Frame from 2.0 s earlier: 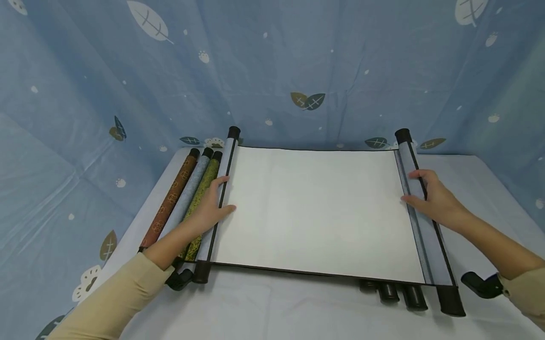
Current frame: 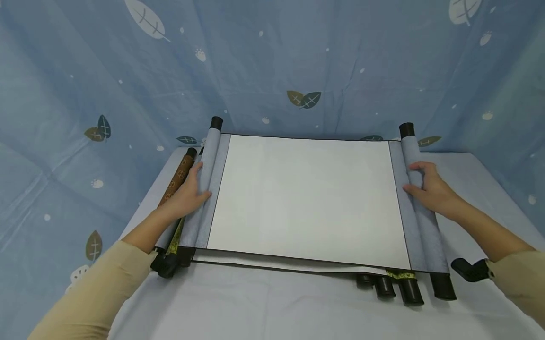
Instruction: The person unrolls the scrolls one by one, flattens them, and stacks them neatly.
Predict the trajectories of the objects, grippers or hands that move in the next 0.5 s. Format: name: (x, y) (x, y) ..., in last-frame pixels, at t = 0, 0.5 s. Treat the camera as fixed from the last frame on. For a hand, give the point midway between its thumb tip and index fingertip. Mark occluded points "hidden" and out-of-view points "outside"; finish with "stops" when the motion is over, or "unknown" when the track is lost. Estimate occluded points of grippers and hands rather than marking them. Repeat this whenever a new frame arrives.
right hand: (410, 173) (394, 176)

